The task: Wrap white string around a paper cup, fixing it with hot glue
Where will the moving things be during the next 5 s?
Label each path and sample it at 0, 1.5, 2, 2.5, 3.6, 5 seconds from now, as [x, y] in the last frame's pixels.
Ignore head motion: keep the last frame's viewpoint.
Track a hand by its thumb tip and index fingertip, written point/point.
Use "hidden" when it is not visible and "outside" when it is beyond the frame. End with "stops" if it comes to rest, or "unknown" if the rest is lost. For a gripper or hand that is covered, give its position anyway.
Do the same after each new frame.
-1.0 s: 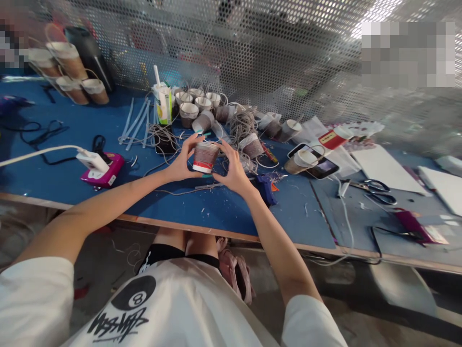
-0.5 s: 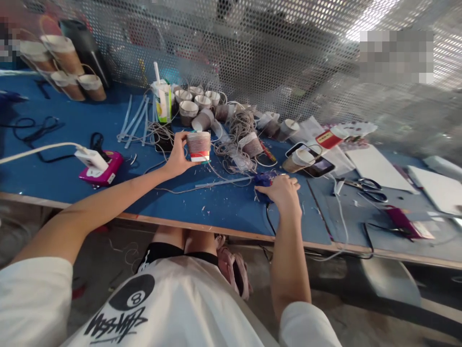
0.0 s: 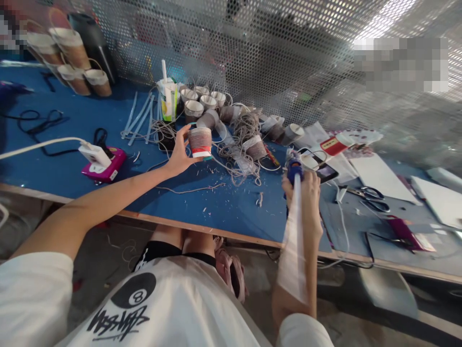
string-wrapped paper cup with red band: [201, 142] [203, 148] [203, 147] [204, 146] [204, 148] [208, 150]
blue hot glue gun: [294, 171] [243, 169] [246, 168] [247, 168] [267, 187] [267, 187]
length of off-white string: [215, 164] [205, 176] [205, 175] [205, 175] [206, 172] [214, 174]
left hand: [205, 161]/[191, 127] [208, 164]/[197, 137] [206, 163]/[195, 135] [205, 165]/[196, 135] [207, 164]/[200, 131] [205, 170]/[199, 137]
right hand: [282, 175]/[286, 172] [225, 170]/[232, 176] [230, 171]/[234, 176] [229, 170]/[236, 174] [210, 169]/[216, 173] [243, 151]/[233, 168]

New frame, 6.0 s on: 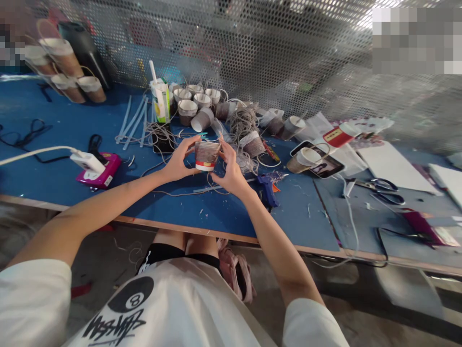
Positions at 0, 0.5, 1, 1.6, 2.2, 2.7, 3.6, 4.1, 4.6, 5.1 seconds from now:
string-wrapped paper cup with red band: [207, 155] [199, 146] [199, 143] [202, 152] [199, 151] [199, 151] [197, 149] [196, 147] [197, 146] [196, 142]
blue hot glue gun: [266, 185] [266, 185] [268, 183] [276, 161] [240, 163] [238, 163] [241, 163] [242, 163] [243, 162] [246, 160]
length of off-white string: [209, 180] [208, 174] [207, 173] [206, 177] [204, 176] [204, 176] [203, 174] stops
left hand: [203, 173]/[200, 137] [202, 162]/[191, 134] [202, 161]/[188, 132] [199, 167]/[201, 138] [204, 166]/[198, 137] [203, 165]/[197, 136] [202, 164]/[195, 134] [201, 164]/[193, 133] [200, 164]/[191, 131] [197, 164]/[186, 127]
right hand: [211, 171]/[218, 139] [209, 172]/[211, 149] [259, 192]/[279, 183] [267, 162]/[267, 167] [221, 165]/[227, 170] [222, 168]/[227, 171] [226, 169]/[231, 170] [226, 169]/[232, 167] [226, 168]/[232, 167] [229, 165]/[235, 167]

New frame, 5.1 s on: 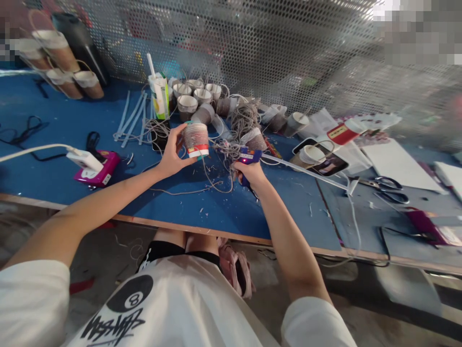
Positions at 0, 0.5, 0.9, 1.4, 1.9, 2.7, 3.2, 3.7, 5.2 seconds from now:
string-wrapped paper cup with red band: [196, 140] [191, 136] [191, 137] [193, 140] [195, 142] [199, 146] [198, 146] [198, 147] [180, 128]
blue hot glue gun: [248, 158] [235, 154] [229, 153] [223, 171] stops
length of off-white string: [205, 171] [202, 169] [199, 170] [200, 169] [205, 163] [209, 165] [211, 166] [211, 169] [201, 161]
left hand: [198, 162]/[186, 124] [192, 160]/[177, 122] [191, 159]/[177, 122] [200, 159]/[187, 125] [201, 160]/[189, 127] [201, 165]/[191, 130] [199, 168]/[188, 133] [198, 170]/[187, 137] [190, 149]/[167, 126]
right hand: [230, 164]/[236, 165] [232, 163]/[236, 155] [235, 162]/[232, 153] [229, 163]/[228, 151] [219, 163]/[217, 167] unknown

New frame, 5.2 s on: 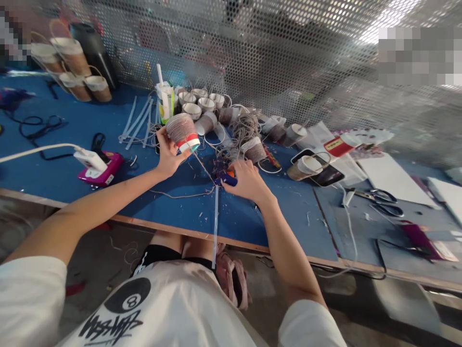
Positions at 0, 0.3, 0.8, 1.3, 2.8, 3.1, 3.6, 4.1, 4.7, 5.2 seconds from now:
string-wrapped paper cup with red band: [183, 133] [186, 136] [178, 133] [175, 131] [198, 151] [199, 150] [198, 149] [197, 148] stops
blue hot glue gun: [224, 177] [225, 179] [256, 159] [277, 156] [245, 170] [245, 170] [248, 170] [249, 168] [267, 169] [265, 182]
length of off-white string: [202, 166] [202, 167] [200, 165] [197, 164] [204, 177] stops
left hand: [191, 154]/[170, 131] [192, 159]/[174, 132] [186, 154]/[167, 130] [184, 154]/[160, 126] [201, 170]/[191, 138] [201, 170]/[191, 138] [199, 170]/[188, 138] [198, 170]/[187, 137] [199, 168]/[188, 134] [199, 166]/[188, 130]
right hand: [223, 179]/[228, 170] [227, 187]/[226, 174] [244, 161]/[244, 160] [262, 148]/[260, 155] [220, 170]/[225, 172] [221, 170]/[227, 174] [223, 169]/[229, 172] [224, 167]/[232, 172] [257, 179]/[268, 175] [250, 180]/[263, 176]

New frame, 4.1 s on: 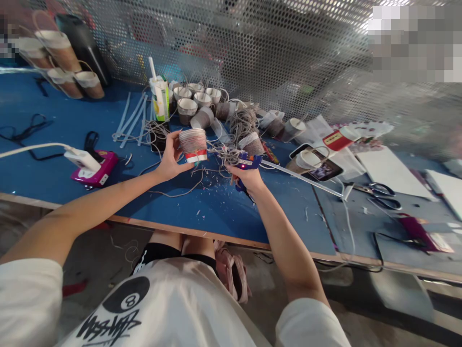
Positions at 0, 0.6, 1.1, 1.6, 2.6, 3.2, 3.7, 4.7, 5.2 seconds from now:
blue hot glue gun: [246, 165] [265, 165] [263, 179] [265, 190] stops
length of off-white string: [202, 174] [202, 172] [202, 173] [202, 169] [221, 148] [214, 168] [210, 171] [208, 164] [208, 169]
left hand: [195, 167]/[183, 134] [196, 165]/[184, 130] [196, 164]/[184, 126] [195, 163]/[181, 124] [196, 169]/[192, 135] [195, 171]/[191, 138] [195, 170]/[190, 137] [188, 159]/[184, 136] [188, 161]/[188, 136]
right hand: [222, 164]/[230, 169] [255, 176]/[266, 171] [248, 177]/[261, 172] [198, 171]/[213, 169] [239, 149]/[231, 161] [228, 159]/[231, 179] [224, 162]/[218, 181] [221, 169]/[210, 169] [211, 170]/[217, 156]

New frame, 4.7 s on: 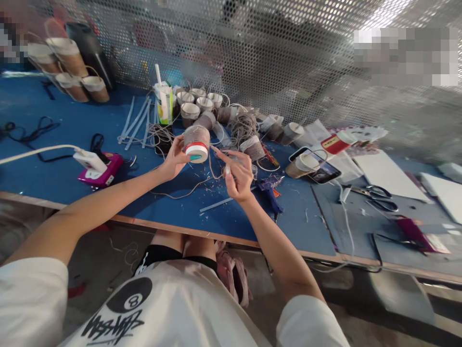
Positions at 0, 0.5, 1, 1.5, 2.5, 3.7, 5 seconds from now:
string-wrapped paper cup with red band: [197, 144] [200, 147] [206, 158] [196, 143] [198, 145] [200, 150] [199, 146]
blue hot glue gun: [267, 190] [267, 190] [267, 190] [267, 190] [279, 158] [237, 169] [244, 168]
length of off-white string: [212, 166] [210, 171] [207, 180] [207, 169] [204, 172] [209, 175] [205, 173]
left hand: [192, 161]/[187, 139] [191, 163]/[191, 139] [203, 180]/[197, 136] [200, 157]/[186, 126] [200, 162]/[190, 133] [204, 165]/[196, 137] [199, 164]/[190, 134]
right hand: [224, 171]/[213, 170] [214, 172]/[220, 158] [208, 171]/[219, 144] [204, 185]/[217, 176] [268, 166]/[270, 160] [215, 169]/[226, 180] [223, 166]/[231, 175]

